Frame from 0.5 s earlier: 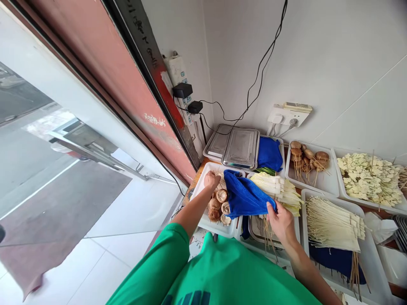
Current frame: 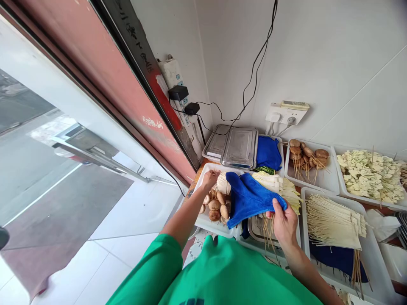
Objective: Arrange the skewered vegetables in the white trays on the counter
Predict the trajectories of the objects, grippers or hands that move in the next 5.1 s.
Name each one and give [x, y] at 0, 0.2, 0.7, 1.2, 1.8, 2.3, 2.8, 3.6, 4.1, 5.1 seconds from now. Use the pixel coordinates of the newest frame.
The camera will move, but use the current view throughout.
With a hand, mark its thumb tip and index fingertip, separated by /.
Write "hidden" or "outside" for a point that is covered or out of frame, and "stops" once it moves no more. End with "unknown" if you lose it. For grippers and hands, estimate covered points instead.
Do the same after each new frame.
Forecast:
blue cloth: [249, 197] [248, 197] [245, 198] [249, 199] [225, 214] [225, 214] [225, 214] [225, 214] [225, 214] [228, 186]
bunch of shiitake mushroom skewers: [215, 206] [215, 202] [215, 204] [208, 185] [210, 157] [286, 167] [319, 151] [314, 154] [309, 153] [309, 153]
left hand: [217, 171]/[216, 176] [217, 170]/[215, 174] [223, 172]/[222, 175] [203, 148]/[205, 153] [248, 186]/[244, 188] [291, 219]/[288, 218] [308, 178]/[309, 180] [314, 182]/[329, 187] [220, 171]/[222, 169] [222, 204]/[225, 206]
right hand: [273, 198]/[271, 203] [269, 200]/[267, 206] [269, 204]/[261, 205] [276, 201]/[272, 203] [249, 179]/[236, 203] unknown

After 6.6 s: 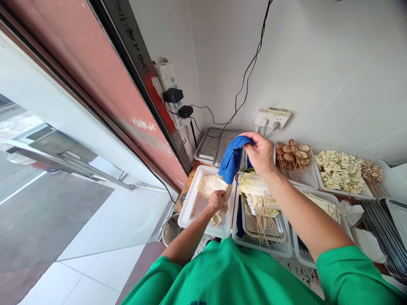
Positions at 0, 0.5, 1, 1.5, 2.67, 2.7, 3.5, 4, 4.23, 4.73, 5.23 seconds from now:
blue cloth: [231, 158] [218, 163] [234, 137] [231, 154] stops
single shiitake mushroom skewer: [219, 214] [186, 215] [180, 229] [198, 195] [304, 148] [304, 149] hidden hidden hidden hidden hidden
bunch of enoki mushroom skewers: [324, 207] [324, 207] [324, 207] [324, 207] [324, 207] [324, 207] [324, 207] [324, 207] [328, 221] [342, 225] [352, 223]
left hand: [225, 195]/[227, 200] [197, 189]/[198, 191] [185, 200]/[189, 202] [223, 192]/[223, 198] [228, 195]/[232, 184] [227, 196]/[230, 185] [201, 204]/[202, 192] [212, 222]/[211, 211] [221, 224]/[218, 215] [217, 212]/[217, 207] [212, 212]/[210, 206]
right hand: [241, 142]/[239, 136] [235, 144]/[233, 139] [237, 116]/[233, 109] [223, 196]/[229, 201] [292, 154]/[297, 159] [291, 155]/[297, 159] [335, 207]/[337, 208] [326, 238]/[325, 238] [327, 238]/[327, 239] [339, 235]/[339, 242] [353, 232]/[353, 240]

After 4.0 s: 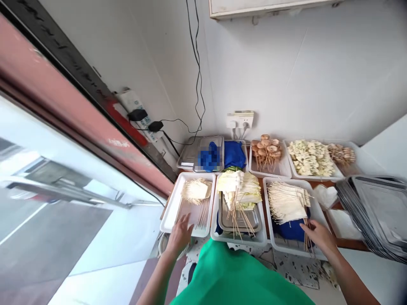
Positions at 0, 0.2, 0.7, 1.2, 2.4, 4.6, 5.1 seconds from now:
bunch of enoki mushroom skewers: [288, 202] [291, 203] [291, 203] [279, 196] [294, 203] hidden hidden
left hand: [191, 222]/[191, 213] [201, 224]/[200, 216] [200, 214]/[201, 209] [195, 214]/[195, 209] [186, 205]/[182, 206] [201, 210]/[190, 206] [196, 207]/[194, 209]
right hand: [302, 222]/[303, 222] [300, 221]/[302, 222] [301, 214]/[306, 222] [301, 207]/[308, 216] [322, 216]/[330, 226] unknown

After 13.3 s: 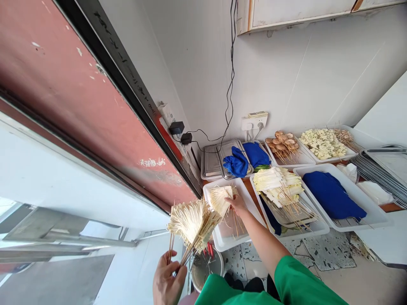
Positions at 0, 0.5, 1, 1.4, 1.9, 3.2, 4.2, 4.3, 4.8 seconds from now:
bunch of enoki mushroom skewers: [221, 199] [220, 198] [232, 191] [226, 198] [229, 195] hidden [221, 198] [221, 198] hidden
bunch of enoki mushroom skewers: [193, 223] [193, 222] [192, 220] [186, 221] [189, 221] [228, 198] [195, 199] [188, 200] [186, 203]
left hand: [183, 264]/[181, 280] [183, 263]/[181, 279] [182, 262]/[179, 278] [174, 264]/[171, 280] [177, 265]/[173, 282] [228, 221]/[232, 230] [198, 226]/[203, 227] [191, 230]/[196, 231] [190, 234]/[192, 236]
right hand: [225, 197]/[228, 196] [223, 196]/[224, 194] [240, 196]/[243, 182] [233, 201]/[233, 187] [226, 200]/[224, 189] [227, 215]/[226, 221] [235, 205]/[235, 212] [228, 206]/[229, 211] [229, 200]/[231, 204]

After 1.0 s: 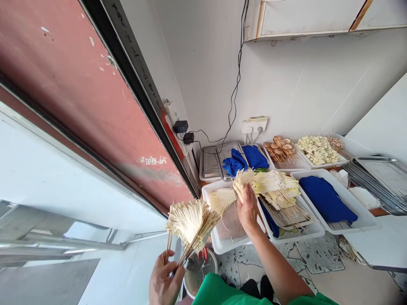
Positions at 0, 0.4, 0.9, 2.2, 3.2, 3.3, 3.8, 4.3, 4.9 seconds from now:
bunch of enoki mushroom skewers: [233, 192] [225, 199] [227, 197] hidden [224, 199] [224, 199] hidden hidden hidden
bunch of enoki mushroom skewers: [191, 221] [185, 222] [188, 223] [229, 199] [197, 199] [190, 200] [188, 203] [210, 196] [237, 196]
left hand: [181, 265]/[178, 281] [173, 267]/[170, 284] [176, 268]/[171, 286] [228, 222]/[233, 232] [201, 227]/[204, 229] [194, 231]/[197, 232] [193, 235]/[193, 237] [214, 221]/[215, 225] [247, 221]/[251, 227]
right hand: [241, 197]/[244, 184] [232, 203]/[233, 189] [224, 202]/[223, 191] [230, 217]/[227, 222] [238, 206]/[237, 213] [230, 207]/[231, 212] [229, 201]/[230, 206] [234, 201]/[236, 208] [241, 213]/[233, 218]

